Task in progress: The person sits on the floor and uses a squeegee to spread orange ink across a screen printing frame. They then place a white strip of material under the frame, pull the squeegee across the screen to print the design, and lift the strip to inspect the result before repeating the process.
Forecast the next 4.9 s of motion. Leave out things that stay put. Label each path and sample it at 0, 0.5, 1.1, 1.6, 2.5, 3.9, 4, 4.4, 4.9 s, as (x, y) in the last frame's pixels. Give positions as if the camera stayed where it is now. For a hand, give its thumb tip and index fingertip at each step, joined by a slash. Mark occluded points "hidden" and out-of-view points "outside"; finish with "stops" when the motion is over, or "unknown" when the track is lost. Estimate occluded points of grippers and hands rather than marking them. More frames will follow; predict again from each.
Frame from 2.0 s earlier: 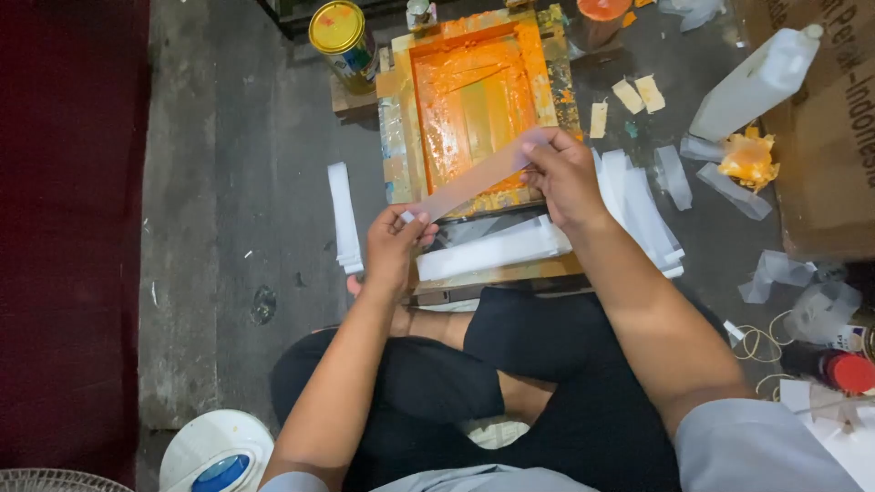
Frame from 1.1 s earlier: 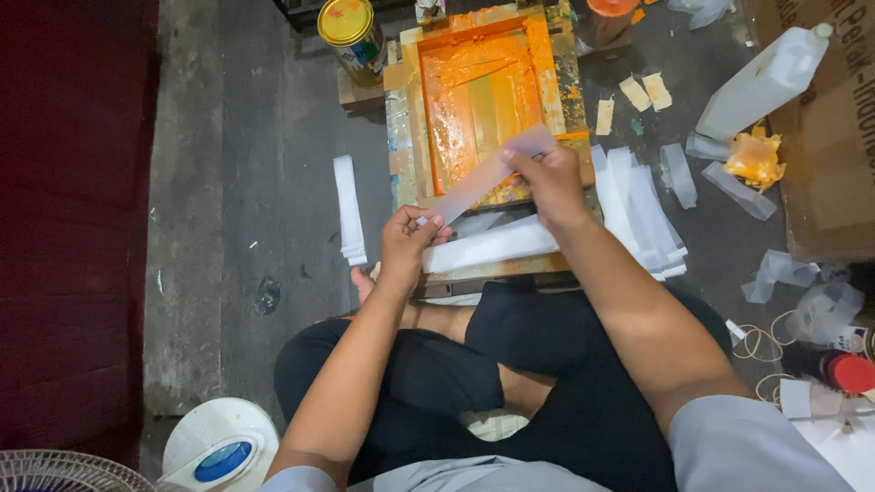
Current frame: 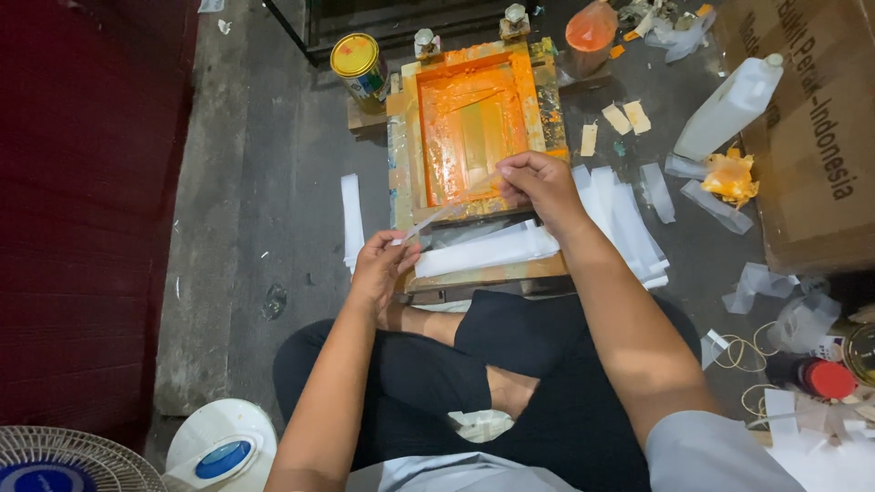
translucent white strip: (451, 209) (460, 202) (436, 213) (366, 203) (341, 205) (347, 221) (346, 221) (353, 218) (353, 218)
left hand: (406, 244)/(403, 236) (403, 240)/(410, 230) (390, 243)/(387, 232) (325, 252)/(326, 231) (322, 251)/(322, 243) (335, 249)/(340, 254) (330, 250)/(334, 262) (315, 234)/(320, 237) (411, 241)/(407, 230)
right hand: (502, 171)/(499, 166) (505, 174)/(504, 162) (484, 198)/(476, 182) (403, 189)/(392, 178) (335, 166)/(326, 165) (325, 196)/(326, 175) (325, 198)/(328, 174) (309, 197)/(303, 154) (555, 181)/(573, 134)

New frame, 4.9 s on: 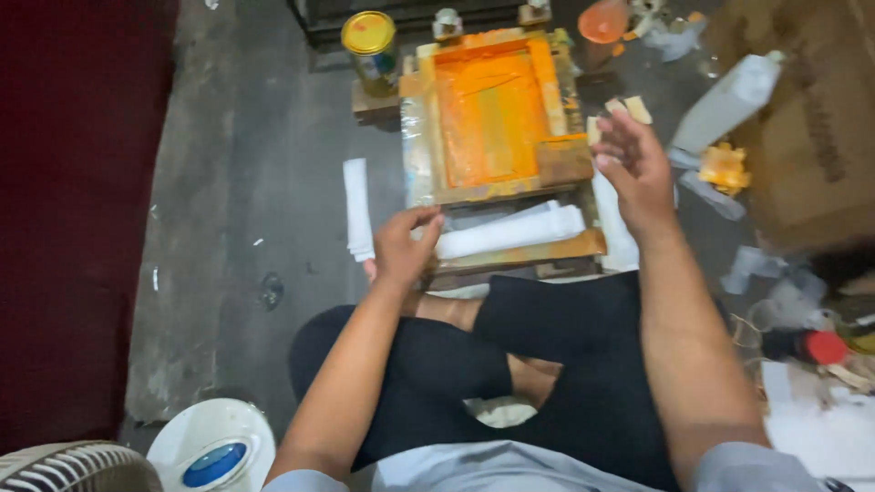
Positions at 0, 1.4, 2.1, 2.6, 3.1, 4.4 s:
translucent white strip: hidden (500, 232) (507, 227) (501, 182) (510, 176) (474, 197)
left hand: (442, 220)/(436, 209) (454, 251)/(450, 230) (448, 239)/(446, 241) (432, 197)/(434, 194) (452, 207)/(447, 198) (421, 220)/(413, 215)
right hand: (597, 158)/(617, 111) (547, 227)/(535, 209) (553, 211)/(548, 207) (549, 163)/(549, 157) (522, 182)/(521, 177) (531, 170)/(527, 167)

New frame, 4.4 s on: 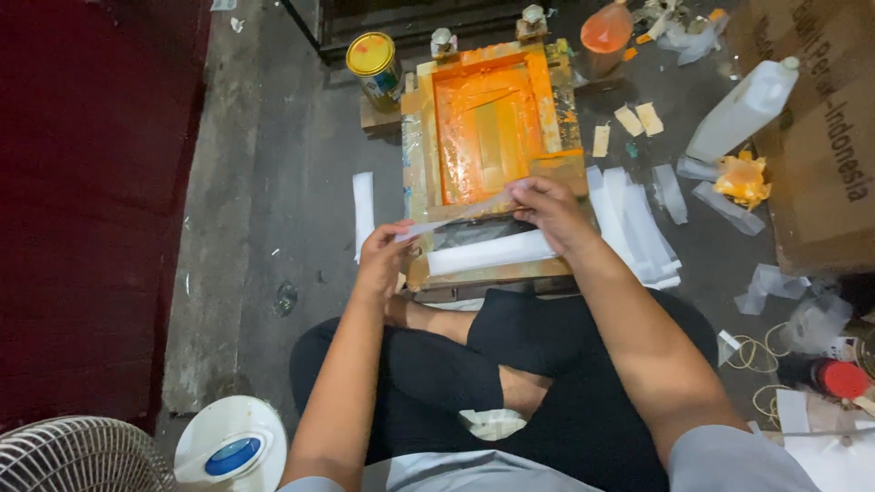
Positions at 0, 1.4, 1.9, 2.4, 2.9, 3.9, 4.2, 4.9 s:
translucent white strip: (461, 215) (449, 236) (445, 237) (454, 226) (468, 214) (492, 234) (490, 240) (477, 223)
left hand: (411, 236)/(405, 231) (399, 221)/(388, 205) (410, 222)/(395, 196) (437, 240)/(419, 198) (461, 262)/(456, 215) (459, 283)/(470, 246) (451, 275)/(457, 255) (444, 255)/(446, 262)
right hand: (514, 190)/(512, 186) (490, 257)/(478, 233) (480, 255)/(475, 253) (479, 261)/(473, 257) (473, 257)/(471, 253) (508, 211)/(509, 205) (518, 213)/(518, 205) (504, 190)/(507, 189)

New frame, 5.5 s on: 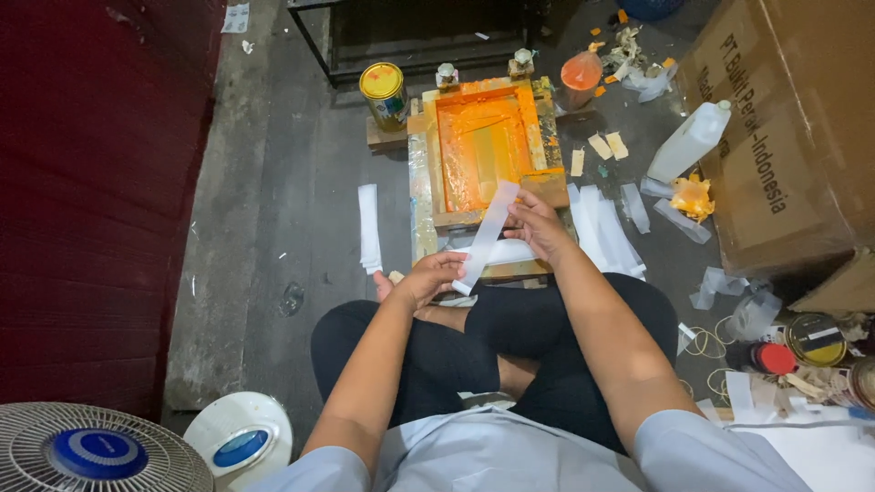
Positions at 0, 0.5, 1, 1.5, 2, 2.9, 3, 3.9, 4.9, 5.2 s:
translucent white strip: (487, 236) (489, 241) (495, 249) (500, 237) (499, 231) (503, 242) (503, 238) (492, 162) (484, 182) (484, 182)
wooden screen printing frame with orange ink: (485, 152) (485, 152) (485, 152) (485, 152) (494, 153) (495, 134) (492, 124) (489, 88) (490, 114) (491, 136)
wooden squeegee: (544, 187) (544, 187) (544, 187) (544, 187) (556, 181) (560, 149) (561, 131) (562, 66) (555, 105) (547, 142)
left hand: (465, 273)/(469, 257) (466, 275)/(470, 258) (466, 280)/(469, 264) (470, 277)/(472, 260) (469, 276)/(470, 259) (469, 286)/(476, 269) (468, 284)/(475, 268) (488, 205)/(484, 198) (424, 227)/(414, 212) (439, 233)/(422, 212)
right hand: (508, 206)/(505, 190) (511, 210)/(507, 196) (507, 224)/(502, 207) (512, 222)/(508, 204) (523, 221)/(513, 182) (525, 191)/(534, 168) (524, 173)/(535, 146) (525, 101)/(534, 66) (529, 149)/(528, 118) (528, 191)/(527, 161)

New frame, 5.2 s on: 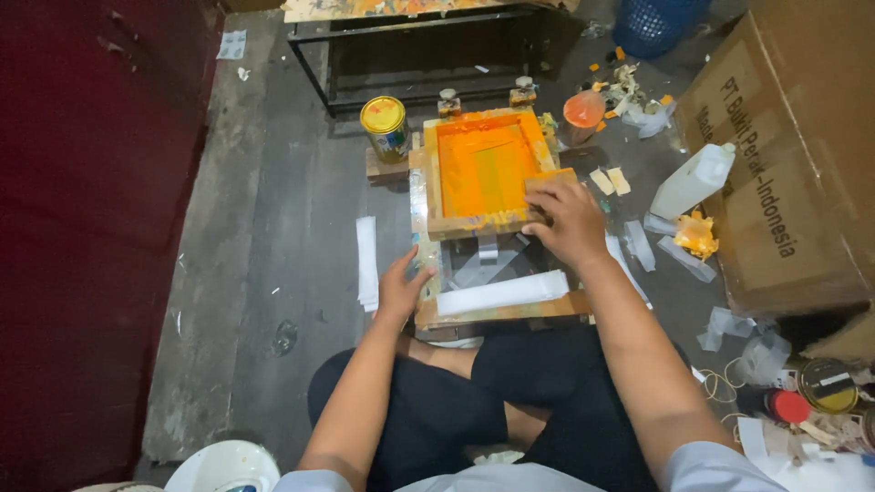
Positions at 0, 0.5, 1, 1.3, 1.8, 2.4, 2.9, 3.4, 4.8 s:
wooden screen printing frame with orange ink: (489, 171) (491, 185) stops
wooden squeegee: (551, 184) (547, 212) (544, 213) (547, 213) (501, 163) (495, 180) (507, 237) (500, 228) (501, 238)
left hand: (435, 270)/(417, 246) (435, 273)/(425, 254) (441, 275)/(430, 256) (442, 274)/(431, 259) (439, 272)/(429, 256) (442, 271)/(432, 256) (441, 274)/(430, 258) stops
right hand: (528, 229)/(527, 199) (524, 254)/(527, 232) (524, 260)/(523, 238) (531, 245)/(533, 235) (475, 166)/(482, 168) (467, 175)/(480, 181) (478, 241)/(492, 241) (473, 218)/(486, 222) (476, 232)/(486, 234)

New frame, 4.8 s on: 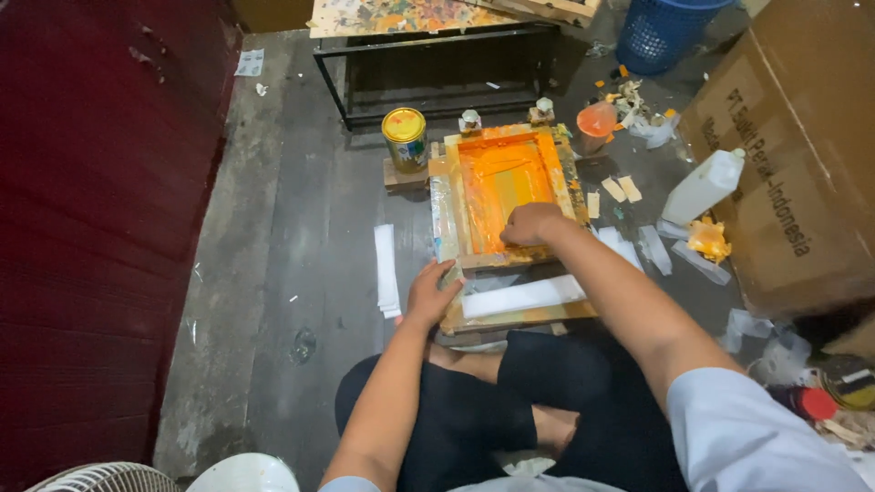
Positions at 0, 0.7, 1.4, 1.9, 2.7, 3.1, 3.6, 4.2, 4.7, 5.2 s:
wooden squeegee: (529, 236) (516, 195) (523, 233) (513, 188) (526, 235) (510, 173) (516, 194) (520, 184) (515, 187) (527, 241)
right hand: (505, 231)/(512, 235) (496, 199)/(504, 201) (497, 230)/(508, 230) (491, 193)/(501, 199) (500, 240)/(511, 239) (490, 175)/(497, 174) (489, 206)/(502, 199) (498, 195)/(510, 191) (489, 193)/(496, 186) (499, 250)/(515, 243)

